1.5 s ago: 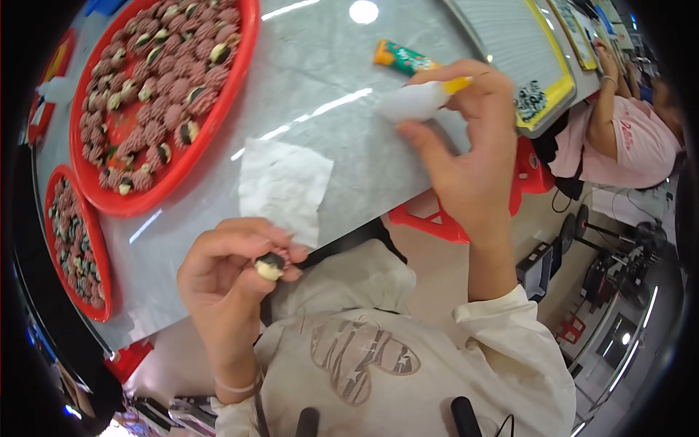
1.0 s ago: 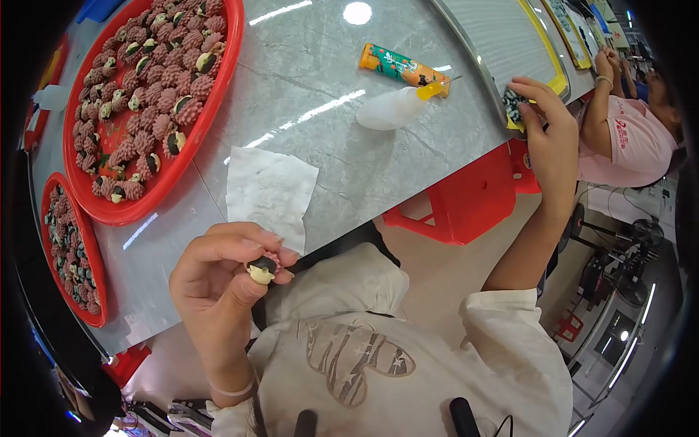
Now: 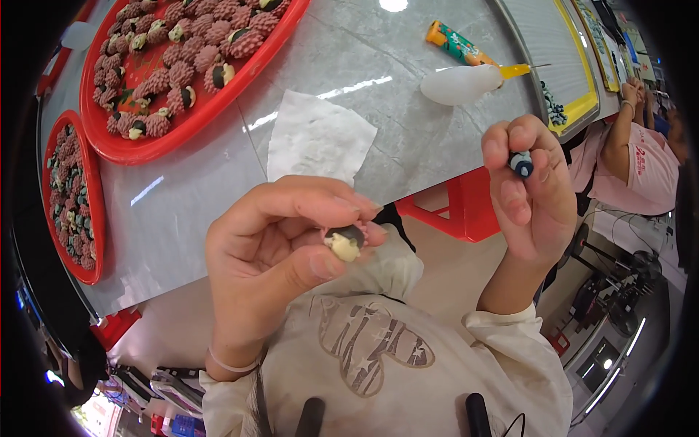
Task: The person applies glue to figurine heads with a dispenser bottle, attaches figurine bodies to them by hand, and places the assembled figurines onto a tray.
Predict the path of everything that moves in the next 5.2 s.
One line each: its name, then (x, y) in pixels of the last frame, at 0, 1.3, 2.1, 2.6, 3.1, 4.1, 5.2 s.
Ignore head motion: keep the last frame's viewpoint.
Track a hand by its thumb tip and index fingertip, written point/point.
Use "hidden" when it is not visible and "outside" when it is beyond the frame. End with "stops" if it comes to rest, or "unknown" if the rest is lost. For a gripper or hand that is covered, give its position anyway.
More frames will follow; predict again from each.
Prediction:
glue bottle with yellow nozzle: (464, 84) (464, 84) (464, 84) (464, 84) (464, 84) (464, 84) (496, 108)
pink figurine head: (345, 240) (334, 245) (93, 198) hidden hidden hidden hidden
blue-grey figurine body: (521, 164) (365, 240) (100, 196) hidden hidden hidden hidden
left hand: (342, 267)/(344, 212) (345, 285)/(326, 222) (122, 204)/(100, 171) (73, 185)/(63, 174) (70, 179)/(57, 183) (134, 81)/(138, 71) (155, 236)/(178, 174)
right hand: (547, 148)/(512, 126) (351, 270)/(384, 244) (391, 322)/(394, 229) (360, 195)/(354, 163) (355, 176)/(345, 161) (476, 164)/(465, 151) (529, 125)/(501, 65)

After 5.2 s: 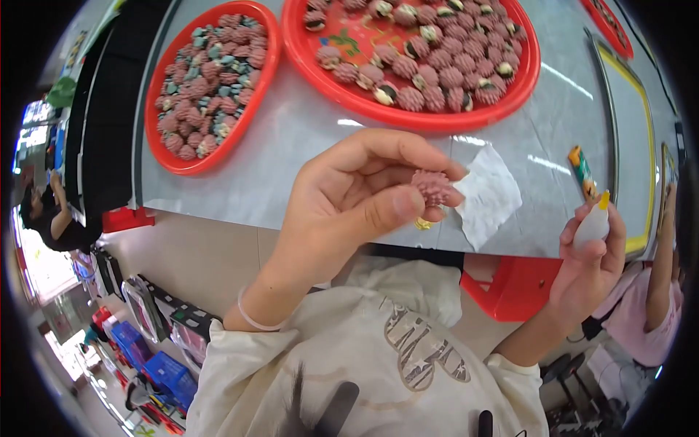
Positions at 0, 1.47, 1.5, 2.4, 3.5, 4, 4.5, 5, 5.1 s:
glue bottle with yellow nozzle: (592, 227) (561, 292) (561, 293) (585, 203) stops
pink figurine head: (431, 189) (475, 247) (476, 247) (476, 245) (506, 268) (492, 266) (438, 217) hidden hidden
blue-grey figurine body: hidden hidden hidden hidden (556, 272) (504, 271) (449, 236) hidden hidden
left hand: (431, 195)/(429, 157) (477, 254)/(475, 221) (477, 254)/(476, 221) (476, 250)/(470, 223) (512, 277)/(500, 239) (491, 286)/(477, 246) (445, 253)/(452, 185) (323, 58)/(341, 44) (332, 56)/(352, 49)
right hand: (604, 244)/(601, 200) (581, 330)/(590, 251) (580, 333)/(591, 255) (565, 207)/(600, 193) (575, 285)/(566, 255) (496, 275)/(523, 275) (495, 336)/(528, 274) (571, 269)/(575, 241) (582, 264)/(584, 243)

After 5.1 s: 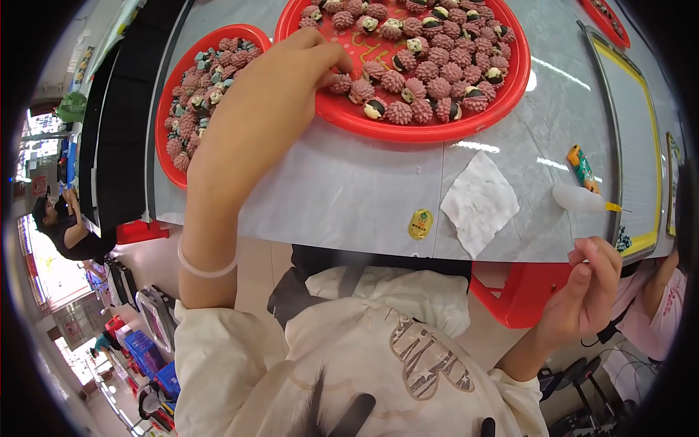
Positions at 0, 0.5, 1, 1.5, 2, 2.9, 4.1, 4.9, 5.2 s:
glue bottle with yellow nozzle: (580, 199) (572, 195) (586, 243) (584, 255) (576, 256) (594, 288) (583, 201) stops
pink figurine head: (326, 76) (335, 75) (466, 221) (483, 237) (477, 248) (477, 251) (474, 256) (492, 271) (501, 270)
blue-grey figurine body: hidden hidden hidden hidden hidden hidden hidden (596, 273) (548, 277)
left hand: (315, 74)/(335, 65) (335, 77)/(345, 69) (478, 237)/(458, 187) (488, 240)/(480, 204) (478, 254)/(480, 213) (479, 255)/(477, 226) (475, 262)/(472, 236) (490, 276)/(497, 249) (505, 276)/(493, 246)
right hand: (585, 267)/(587, 244) (568, 203)/(577, 178) (602, 277)/(601, 209) (613, 282)/(602, 220) (600, 287)/(592, 229) (594, 343)/(628, 268) (628, 239)/(631, 227) (603, 290)/(603, 259) (554, 290)/(564, 262)

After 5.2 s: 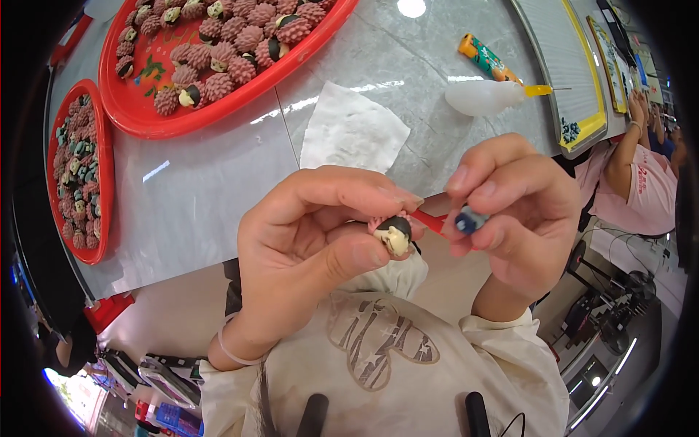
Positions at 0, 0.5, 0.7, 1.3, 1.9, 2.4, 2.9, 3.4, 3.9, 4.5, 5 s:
glue bottle with yellow nozzle: (487, 96) (487, 96) (487, 96) (487, 96) (487, 96) (487, 96) (509, 111) (570, 149) (522, 170) (526, 243) (525, 106)
pink figurine head: (392, 234) (389, 242) (389, 240) (202, 187) hidden hidden hidden hidden hidden hidden hidden
blue-grey figurine body: (471, 220) (426, 243) (419, 238) (225, 195) hidden hidden hidden hidden hidden hidden hidden
pink figurine head: hidden hidden hidden hidden hidden hidden (289, 181) (362, 205) (361, 207) (365, 213) (368, 212)
left hand: (389, 249)/(373, 203) (381, 275)/(370, 215) (388, 270)/(372, 218) (230, 229)/(197, 152) (66, 181)/(57, 156) (188, 71)/(186, 44) (298, 190)/(298, 147) (364, 227)/(360, 179) (366, 229)/(360, 175) (372, 226)/(362, 177) (364, 235)/(375, 188)
right hand: (486, 238)/(491, 190) (424, 274)/(457, 234) (413, 258)/(448, 233) (413, 298)/(431, 221) (451, 196)/(454, 170) (513, 163)/(523, 147) (487, 137)/(483, 99) (601, 180)/(560, 115) (579, 189)/(527, 121) (590, 261)/(577, 168) (524, 128)/(552, 108)

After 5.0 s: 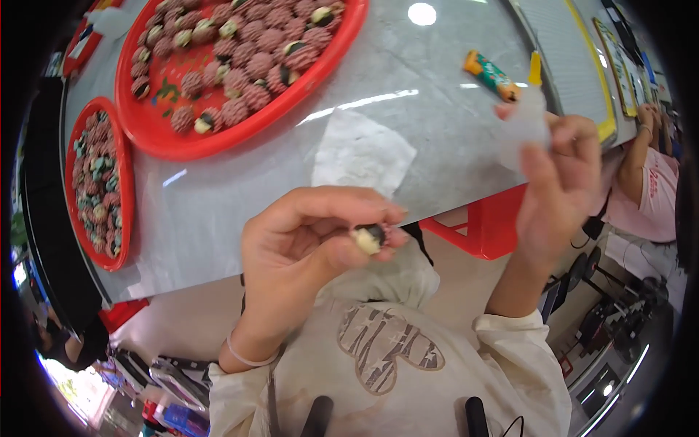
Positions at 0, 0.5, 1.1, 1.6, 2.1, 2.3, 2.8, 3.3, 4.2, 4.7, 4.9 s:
glue bottle with yellow nozzle: (525, 126) (496, 120) (496, 120) (496, 120) (496, 120) (496, 120) (496, 120) (496, 120) (496, 120) (449, 134) (497, 161)
pink figurine head: (370, 237) (360, 233) (399, 244) (401, 247) (391, 259) (395, 264) (359, 234) (78, 180) hidden hidden hidden
blue-grey figurine body: hidden hidden (563, 176) (460, 242) (421, 258) (416, 263) (375, 239) (86, 178) hidden hidden hidden
pink figurine head: hidden hidden hidden hidden hidden hidden hidden hidden hidden (246, 186) (345, 237)
left hand: (366, 259)/(378, 214) (358, 247)/(352, 210) (395, 262)/(393, 216) (404, 263)/(385, 213) (394, 286)/(374, 239) (398, 282)/(378, 248) (394, 280)/(385, 208) (92, 181)/(82, 166) (185, 37)/(201, 10) (278, 208)/(236, 174) (360, 263)/(336, 212)
right hand: (526, 146)/(555, 122) (579, 136)/(577, 115) (578, 186)/(569, 154) (481, 260)/(487, 209) (423, 261)/(451, 255) (420, 263)/(445, 265) (381, 255)/(394, 240) (437, 231)/(437, 178) (485, 194)/(484, 185) (437, 158)/(443, 114) (518, 194)/(502, 127)

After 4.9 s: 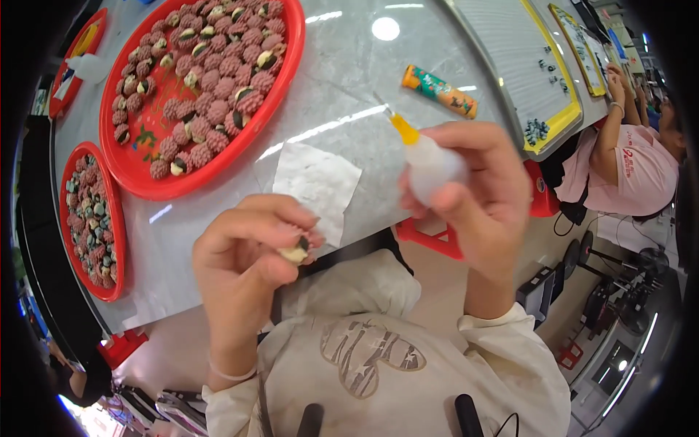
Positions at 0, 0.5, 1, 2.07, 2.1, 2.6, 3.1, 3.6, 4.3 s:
glue bottle with yellow nozzle: (433, 167) (463, 207) (450, 271) (405, 132) stops
pink figurine head: (296, 249) (319, 250) (323, 250) (311, 250) (311, 250) (320, 249) (308, 254) (339, 258) (342, 267)
blue-grey figurine body: hidden hidden hidden hidden hidden hidden (551, 114) (488, 194) (386, 263)
left hand: (309, 269)/(289, 230) (313, 262)/(319, 218) (315, 262)/(324, 220) (303, 260)/(305, 229) (300, 256)/(303, 227) (320, 252)/(312, 225) (304, 258)/(298, 234) (335, 273)/(339, 227) (337, 283)/(337, 233)
right hand: (444, 195)/(436, 134) (508, 236)/(478, 158) (470, 336)/(490, 216) (534, 126)/(529, 99) (550, 124)/(543, 99) (541, 123)/(537, 111) (564, 107)/(553, 102) (512, 202)/(485, 165) (397, 285)/(403, 253)

